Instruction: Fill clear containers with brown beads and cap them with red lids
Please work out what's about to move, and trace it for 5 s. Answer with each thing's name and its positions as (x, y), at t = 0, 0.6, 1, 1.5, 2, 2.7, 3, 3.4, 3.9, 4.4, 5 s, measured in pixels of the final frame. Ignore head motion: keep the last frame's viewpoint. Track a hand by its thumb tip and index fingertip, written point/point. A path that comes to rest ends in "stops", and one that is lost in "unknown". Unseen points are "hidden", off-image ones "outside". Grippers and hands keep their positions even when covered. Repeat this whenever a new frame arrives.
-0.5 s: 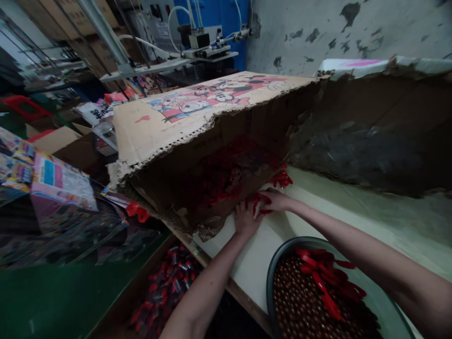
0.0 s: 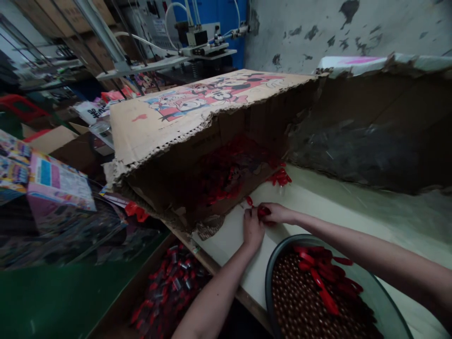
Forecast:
small handful of red lids: (263, 213) (350, 279) hidden hidden hidden hidden hidden hidden hidden hidden hidden
red plastic lid: (249, 201) (249, 201) (249, 201) (269, 222) (314, 270) outside outside (316, 294) (296, 300) hidden hidden
clear plastic container: hidden hidden hidden hidden hidden outside outside outside (327, 315) outside outside
left hand: (258, 221)/(260, 209) (309, 248)/(312, 234) (273, 216)/(279, 211) (265, 209)/(270, 212) (347, 292)/(328, 284) outside/(322, 323) outside (352, 290)/(339, 286) (306, 285)/(315, 285) (316, 296)/(309, 267) outside/(360, 319)
right hand: (259, 215)/(257, 212) (315, 253)/(315, 252) (367, 283)/(343, 263) unknown

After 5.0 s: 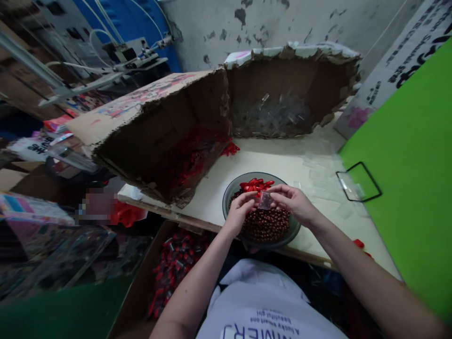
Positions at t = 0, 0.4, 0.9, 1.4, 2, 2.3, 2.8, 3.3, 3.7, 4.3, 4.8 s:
clear plastic container: (265, 201) (261, 199) (265, 195) (266, 200) (265, 204) (265, 203) (240, 198) (248, 194) (258, 206) stops
left hand: (255, 201)/(259, 193) (262, 202)/(262, 188) (269, 207)/(264, 183) (270, 211)/(265, 186) (269, 215)/(267, 196) (269, 214)/(267, 195) (243, 200)/(242, 191) (249, 203)/(249, 190) (260, 207)/(263, 201) stops
right hand: (270, 195)/(266, 192) (271, 212)/(269, 209) (268, 226)/(265, 224) (265, 226)/(265, 224) (272, 196)/(269, 193) (278, 193)/(268, 189) (271, 202)/(269, 198) (277, 204)/(277, 199) (268, 204)/(266, 201) (264, 201)/(261, 193) (269, 197)/(264, 193)

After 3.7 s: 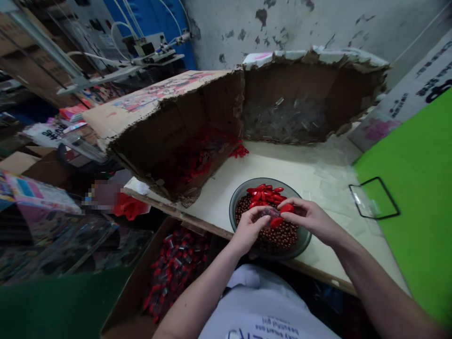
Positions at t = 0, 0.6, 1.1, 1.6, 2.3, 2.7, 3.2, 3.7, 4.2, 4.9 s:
clear plastic container: (270, 215) (271, 215) (273, 214) (272, 217) (269, 216) (277, 222) (283, 240) (240, 241) hidden hidden
red plastic lid: (281, 215) (279, 206) (279, 206) (278, 208) (274, 211) (287, 218) (291, 241) (247, 241) hidden hidden
clear plastic container: hidden hidden hidden hidden hidden hidden hidden hidden (320, 253) (298, 218)
left hand: (272, 217)/(275, 210) (273, 217)/(275, 209) (274, 216)/(275, 209) (276, 218)/(279, 211) (272, 213)/(275, 212) (279, 216)/(281, 217) (284, 221)/(280, 240) (235, 226)/(236, 242) (179, 237)/(177, 232) (264, 207)/(267, 203)
right hand: (282, 214)/(279, 210) (277, 210)/(273, 201) (282, 207)/(276, 202) (281, 211)/(274, 201) (274, 219)/(270, 199) (307, 204)/(291, 192) (287, 200)/(261, 202) (272, 205)/(252, 208) (323, 256)/(315, 248) (308, 224)/(303, 220)

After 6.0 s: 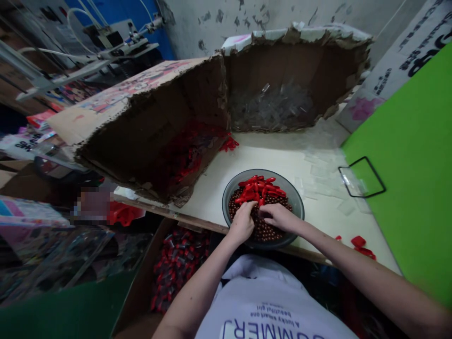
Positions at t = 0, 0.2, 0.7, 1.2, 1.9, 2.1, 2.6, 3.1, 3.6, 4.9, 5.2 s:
clear plastic container: (262, 215) (264, 213) (260, 201) (259, 203) (247, 208) (255, 211) (248, 207) (247, 211) (264, 215) (267, 226) (265, 230)
red plastic lid: hidden hidden hidden hidden hidden hidden hidden (269, 193) (270, 210) (275, 223) (271, 227)
left hand: (248, 217)/(259, 203) (245, 216)/(256, 202) (259, 211)/(262, 197) (259, 202)/(261, 199) (251, 212)/(253, 204) (257, 215)/(260, 207) (248, 211)/(250, 203) (247, 212)/(250, 205) (262, 215)/(267, 210) (269, 215)/(268, 223) (265, 207)/(264, 225)
right hand: (264, 219)/(260, 219) (263, 219)/(261, 215) (262, 209)/(262, 199) (266, 206)/(262, 196) (267, 218)/(265, 219) (267, 204)/(264, 201) (270, 196)/(270, 197) (265, 198)/(264, 196) (268, 207)/(267, 206) (252, 193)/(249, 195) (270, 186)/(256, 192)

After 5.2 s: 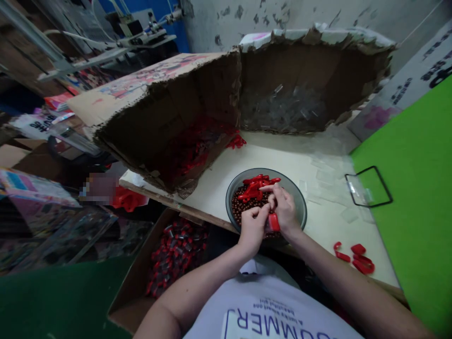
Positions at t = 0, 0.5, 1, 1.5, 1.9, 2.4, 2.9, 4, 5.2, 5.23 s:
clear plastic container: (268, 225) (185, 226) hidden hidden hidden hidden hidden hidden hidden hidden
red plastic lid: (274, 223) (190, 224) hidden hidden hidden hidden hidden hidden hidden hidden
clear plastic container: hidden hidden hidden (314, 208) (310, 199) (275, 209) (260, 208) (264, 196) (258, 194) (258, 194)
left hand: (269, 203)/(266, 221) (184, 218)/(186, 225) (184, 219)/(181, 213) (256, 205)/(261, 200) (268, 205)/(273, 199) (272, 211)/(273, 207) (250, 214)/(259, 204) (266, 203)/(265, 191) (263, 205)/(260, 188) (263, 205)/(260, 188)
right hand: (277, 183)/(261, 189) (306, 182)/(295, 183) (298, 197)/(299, 193) (311, 204)/(315, 204) (310, 202)/(308, 196) (278, 212)/(275, 207) (267, 214)/(261, 215) (272, 213)/(270, 211) (267, 215)/(264, 213) (268, 216)/(265, 214)

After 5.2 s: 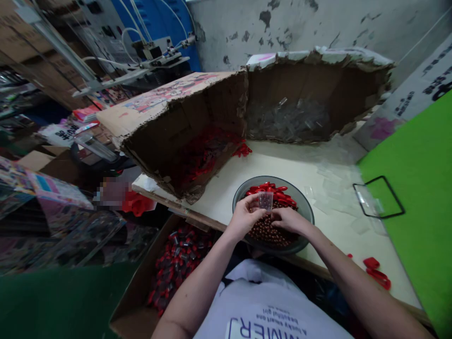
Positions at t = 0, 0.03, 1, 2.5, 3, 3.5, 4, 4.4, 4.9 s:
clear plastic container: (266, 201) (265, 201) (270, 210) (265, 216) (267, 218) (268, 221) (270, 223) stops
left hand: (270, 212)/(267, 195) (270, 212)/(267, 195) (274, 220)/(275, 207) (270, 218)/(272, 213) (269, 219)/(273, 215) (275, 226)/(275, 218) (277, 229)/(277, 218) (280, 231)/(274, 226) (276, 228)/(269, 224)
right hand: (273, 223)/(271, 221) (274, 224)/(272, 222) (275, 200)/(269, 196) (271, 217)/(278, 212) (274, 213)/(273, 208) (275, 216)/(275, 215) (278, 218)/(277, 216) (274, 220)/(276, 219) (273, 215)/(274, 216)

